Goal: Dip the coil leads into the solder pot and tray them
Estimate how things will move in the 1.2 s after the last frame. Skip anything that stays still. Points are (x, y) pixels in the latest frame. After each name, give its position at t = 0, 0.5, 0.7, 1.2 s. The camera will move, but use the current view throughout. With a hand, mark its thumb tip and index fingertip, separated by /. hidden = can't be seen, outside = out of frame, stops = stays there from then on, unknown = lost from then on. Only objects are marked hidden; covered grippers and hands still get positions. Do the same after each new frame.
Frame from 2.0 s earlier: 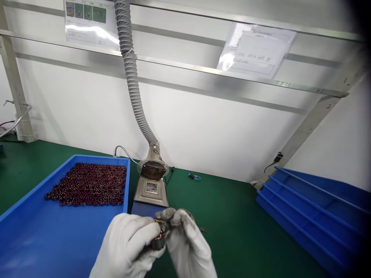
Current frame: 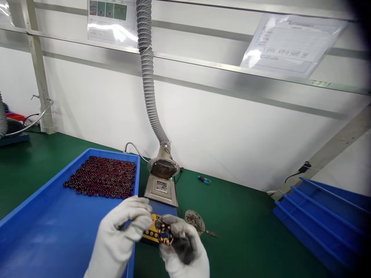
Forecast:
copper-wound stator coil: (166, 234) (167, 235) (164, 237) (157, 237)
left hand: (146, 216)/(150, 219) (143, 210)/(146, 202) (157, 228)/(159, 223) (150, 219)/(152, 217)
right hand: (163, 241)/(171, 233) (162, 241)/(172, 248) (158, 242)/(165, 246) (157, 242)/(159, 246)

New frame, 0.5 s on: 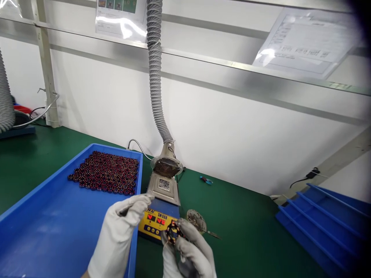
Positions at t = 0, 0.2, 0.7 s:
copper-wound stator coil: (173, 233) (169, 235) (163, 235)
left hand: (149, 207)/(152, 200) (163, 225)/(165, 221) (156, 217)/(158, 214)
right hand: (166, 239)/(178, 247) (163, 239)/(172, 244) (161, 239)/(164, 244)

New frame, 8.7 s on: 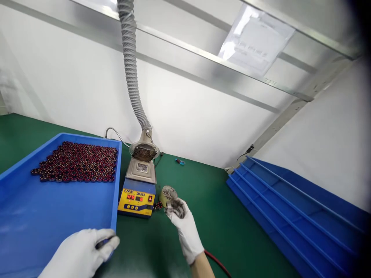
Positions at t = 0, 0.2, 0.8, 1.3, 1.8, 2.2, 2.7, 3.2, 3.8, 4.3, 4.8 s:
copper-wound stator coil: (172, 208) (166, 200) (154, 201) (149, 194) (145, 198) (141, 200) (147, 194) (142, 201) (145, 201) (144, 201) (146, 191)
left hand: (116, 236)/(119, 234) (153, 218)/(154, 196) (160, 202)/(156, 192) (145, 197)/(149, 186) (132, 186)/(134, 186) (127, 188)/(129, 189) (125, 189)/(127, 182) (137, 193)/(138, 197) (124, 190)/(126, 188) (130, 196)/(133, 197) (130, 197)/(135, 197)
right hand: (167, 207)/(169, 199) (171, 203)/(169, 188) (161, 194)/(157, 199) (149, 193)/(148, 185) (150, 189)/(145, 189) (146, 195)/(141, 194) (154, 190)/(145, 189) (149, 197)/(142, 191) (152, 196)/(143, 192) (152, 198)/(143, 193) (144, 196)/(150, 189)

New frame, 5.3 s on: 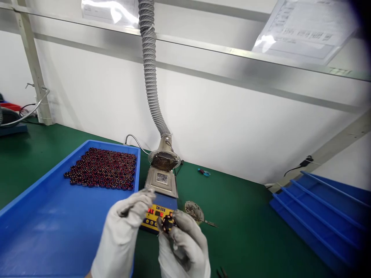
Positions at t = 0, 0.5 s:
left hand: (148, 201)/(149, 199) (152, 208)/(150, 199)

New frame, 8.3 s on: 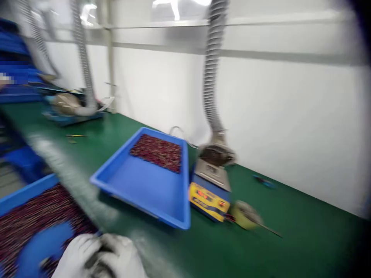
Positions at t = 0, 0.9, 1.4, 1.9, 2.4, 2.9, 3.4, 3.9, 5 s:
handful of red-wound stator coils: hidden hidden hidden hidden hidden hidden hidden (8, 276) (1, 269)
left hand: (92, 257)/(94, 243) outside outside outside outside outside outside (25, 277)/(5, 254) (15, 265)/(2, 256)
right hand: (90, 274)/(88, 263) (51, 260)/(42, 260) (51, 241)/(55, 237) (81, 229)/(68, 227) (75, 237)/(76, 232) (72, 245)/(76, 230) (74, 231)/(73, 233) (76, 234)/(68, 234) (42, 262)/(56, 236)

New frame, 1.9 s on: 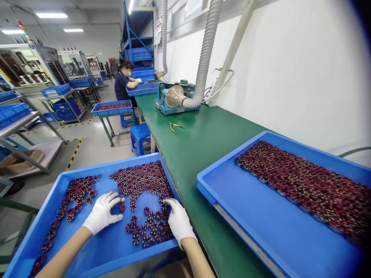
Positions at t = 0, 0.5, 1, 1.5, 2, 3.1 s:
handful of red-wound stator coils: hidden hidden hidden hidden (131, 206) (129, 199)
left hand: (119, 214)/(120, 200) (127, 200)/(123, 198) (119, 200)/(117, 200) (118, 220)/(119, 198) (137, 214)/(131, 192) (134, 202)/(130, 191)
right hand: (174, 212)/(164, 201) (169, 215)/(167, 209) (167, 221)/(168, 208) (168, 208)/(166, 209) (170, 213)/(163, 207) (149, 217)/(156, 202)

